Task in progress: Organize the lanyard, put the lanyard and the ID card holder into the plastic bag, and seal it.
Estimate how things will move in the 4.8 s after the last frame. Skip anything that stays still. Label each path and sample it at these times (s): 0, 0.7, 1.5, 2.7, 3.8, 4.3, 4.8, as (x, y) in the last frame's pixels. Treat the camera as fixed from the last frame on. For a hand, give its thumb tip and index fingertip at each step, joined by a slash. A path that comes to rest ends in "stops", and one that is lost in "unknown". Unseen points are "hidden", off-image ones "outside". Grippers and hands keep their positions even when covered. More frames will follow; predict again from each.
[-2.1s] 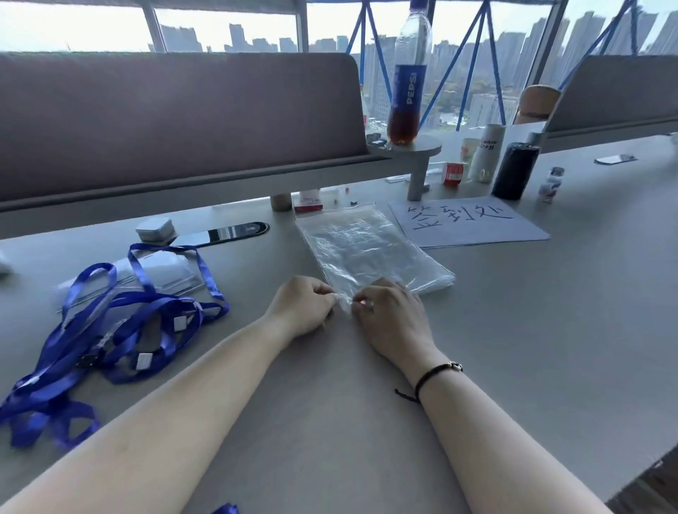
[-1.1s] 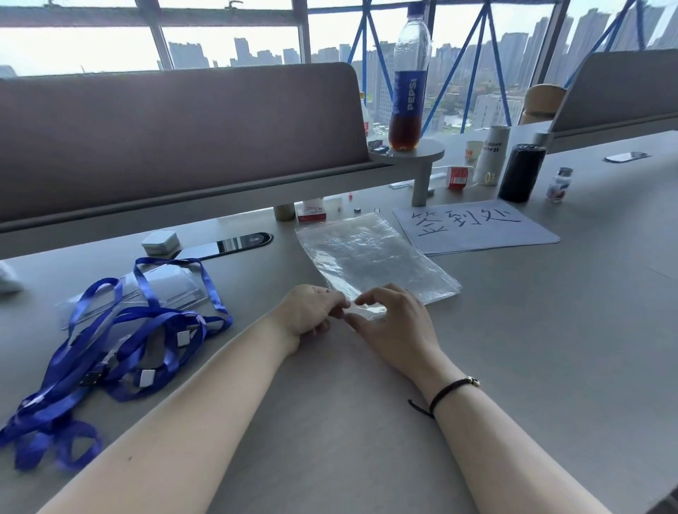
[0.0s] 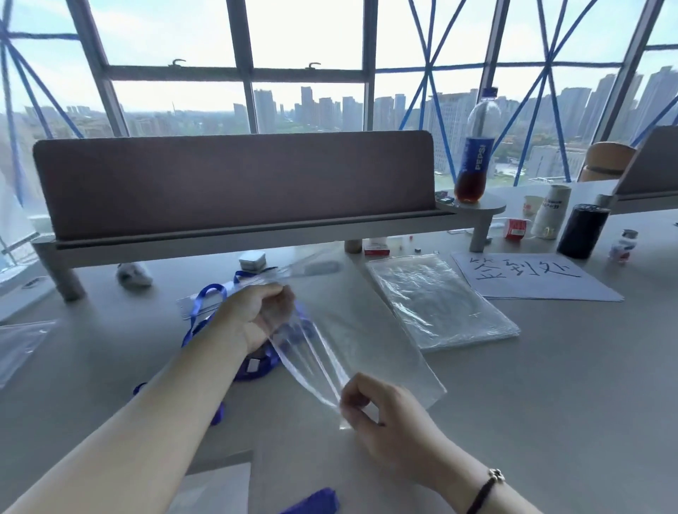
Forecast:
clear plastic zip bag: (344, 339) (283, 389) (271, 389) (255, 383) (281, 399) stops
blue lanyard: (315, 502) (315, 502) (315, 502) (315, 502) (325, 486) (244, 458) (216, 431)
left hand: (285, 292)/(293, 292) (212, 408)/(223, 403) (213, 405)/(227, 434) (184, 416)/(215, 378) (227, 512)/(256, 500) (168, 457)/(186, 477) (174, 420)/(122, 447)
right hand: (346, 408)/(345, 409) (332, 391)/(318, 375) (205, 449)/(212, 391) (308, 367)/(292, 354) (306, 383)/(289, 388) (298, 380)/(278, 386) (294, 387)/(275, 398)

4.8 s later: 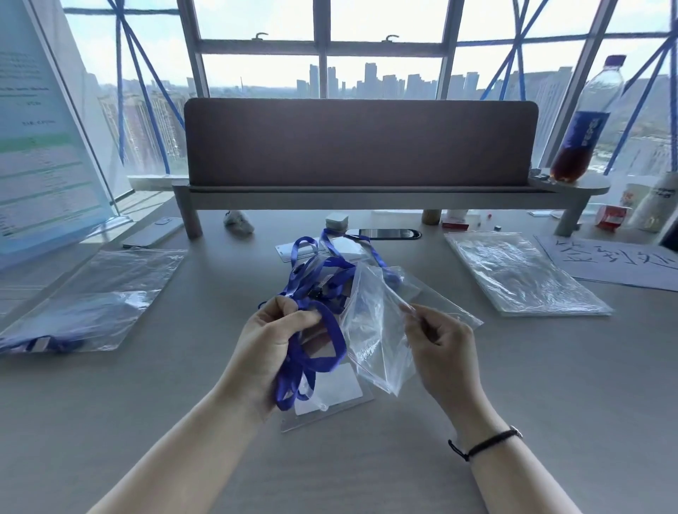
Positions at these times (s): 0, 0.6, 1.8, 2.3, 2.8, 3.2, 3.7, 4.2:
clear plastic zip bag: (394, 323) (422, 312) (401, 325) (398, 325) (402, 323) (414, 322) (440, 323) (431, 324)
blue lanyard: (309, 355) (374, 346) (376, 324) (368, 329) (365, 327) (377, 354) (390, 331) hidden
clear ID card holder with white card: (328, 392) (328, 392) (328, 392) (315, 391) (290, 330) (370, 325) (406, 322) hidden
left hand: (321, 316)/(293, 325) (371, 312)/(378, 307) (337, 360)/(319, 347) (324, 418)/(295, 372) (268, 318)/(277, 300) (359, 317)/(360, 305) (375, 317)/(366, 308) (352, 312)/(359, 314)
right hand: (405, 314)/(393, 317) (400, 315)/(390, 307) (407, 315)/(397, 297) (399, 320)/(387, 300) (399, 320)/(388, 303) (400, 322)/(392, 300) (420, 313)/(407, 294) (361, 324)/(362, 306)

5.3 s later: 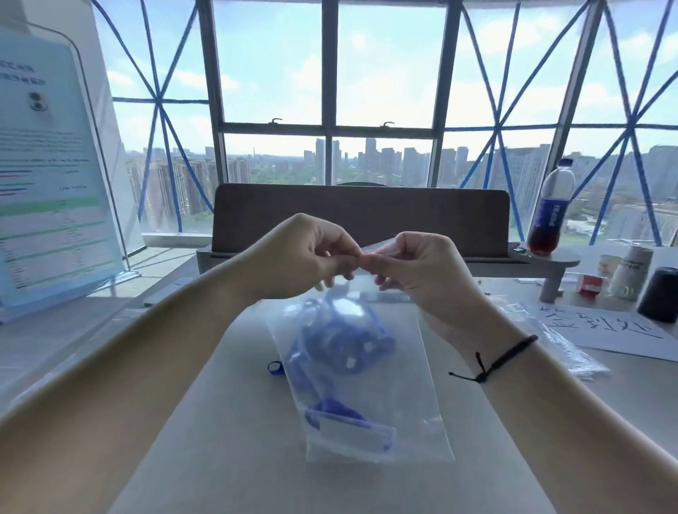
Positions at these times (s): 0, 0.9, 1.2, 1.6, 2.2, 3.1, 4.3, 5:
clear plastic zip bag: (358, 366) (326, 331) (305, 341) (266, 336) (191, 314) (105, 332) (127, 348) (129, 351)
blue lanyard: (339, 416) (289, 385) (283, 403) (230, 392) (149, 379) (60, 388) (99, 385) (85, 380)
clear ID card holder with white card: (352, 435) (294, 404) (290, 418) (241, 404) (158, 387) (64, 386) (109, 374) (88, 373)
blue lanyard with black buckle: hidden hidden hidden hidden hidden hidden (285, 362) (307, 369)
left hand: (358, 263)/(363, 265) (297, 231)/(287, 240) (260, 289)/(266, 286) (209, 275)/(230, 277) (121, 238)/(144, 240) (53, 342)/(41, 366) (107, 357)/(108, 349) (309, 363)/(301, 350)
right hand: (357, 262)/(380, 268) (394, 254)/(406, 268) (346, 249)/(354, 256) (318, 246)/(322, 253) (250, 235)/(255, 239) (175, 246)/(181, 248) (129, 379)/(136, 355) (327, 384)/(334, 376)

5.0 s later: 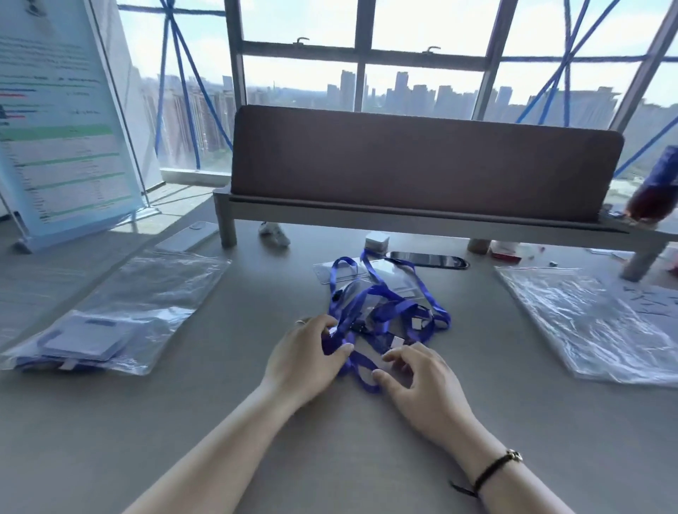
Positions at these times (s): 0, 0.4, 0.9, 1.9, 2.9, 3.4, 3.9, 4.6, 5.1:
blue lanyard with black buckle: (347, 350) (348, 349) (339, 327) (357, 381) (352, 433) (372, 437) stops
left hand: (351, 342)/(339, 325) (350, 336)/(349, 326) (342, 327)/(332, 323) (363, 354)/(357, 339) (329, 416)/(318, 402) (323, 340)/(324, 344) (298, 325)/(302, 330) (303, 330)/(305, 334) (305, 331)/(307, 337)
right hand: (372, 371)/(380, 361) (365, 377)/(362, 347) (347, 389)/(341, 348) (327, 398)/(328, 322) (383, 436)/(368, 414) (355, 320)/(350, 316) (365, 283)/(365, 280) (389, 299)/(352, 287) (380, 305)/(380, 271)

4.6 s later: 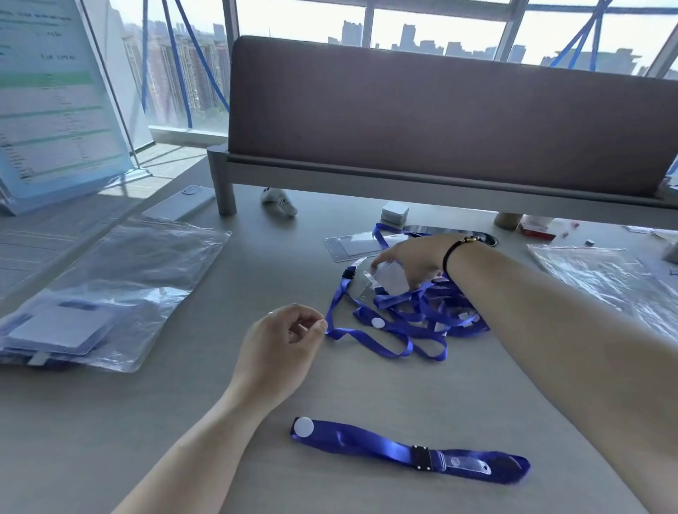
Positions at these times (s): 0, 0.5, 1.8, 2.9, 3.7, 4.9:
blue lanyard with black buckle: (408, 454) (408, 454) outside hidden hidden outside
clear ID card holder with white card: (386, 278) (386, 272) (428, 451) hidden hidden (422, 469)
clear plastic zip bag: (609, 291) (609, 291) (609, 291) (632, 309) (622, 311) (440, 302)
left hand: (320, 320)/(323, 325) (322, 322)/(325, 329) outside (610, 348)/(601, 335) (650, 355)/(637, 341) (422, 348)/(416, 317)
right hand: (415, 282)/(370, 267) (405, 289)/(405, 249) (445, 421)/(432, 411) (633, 362)/(638, 368) outside/(667, 350) (544, 359)/(522, 326)

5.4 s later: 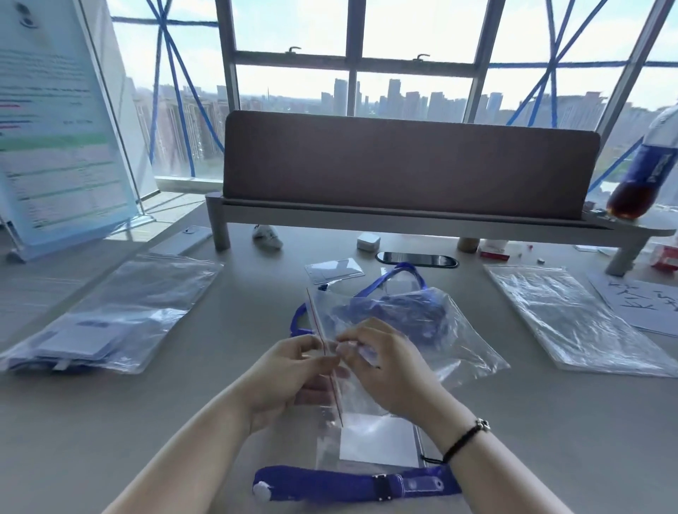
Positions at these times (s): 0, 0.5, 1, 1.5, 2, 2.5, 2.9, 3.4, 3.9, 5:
blue lanyard with black buckle: (358, 485) (358, 485) (358, 485) (358, 485) (358, 485) (358, 485) (358, 485) (358, 485) (358, 485) (403, 478)
clear plastic zip bag: (408, 339) (410, 340) (401, 328) (399, 333) (391, 342) (396, 341) (401, 344) (379, 319) (393, 323) (456, 411)
left hand: (342, 358)/(343, 358) (342, 348)/(353, 364) (341, 350)/(345, 354) (333, 347)/(349, 362) (352, 362)/(355, 370) (340, 357)/(341, 369) (341, 353)/(333, 359) (312, 344)/(330, 328) (324, 352)/(340, 345) (400, 504)/(378, 453)
right hand: (339, 348)/(335, 339) (333, 370)/(340, 339) (348, 359)/(342, 338) (337, 366)/(344, 364) (357, 359)/(347, 345) (358, 348)/(356, 358) (346, 362)/(347, 344) (436, 310)/(427, 303) (450, 311)/(440, 307) (479, 344)/(469, 345)

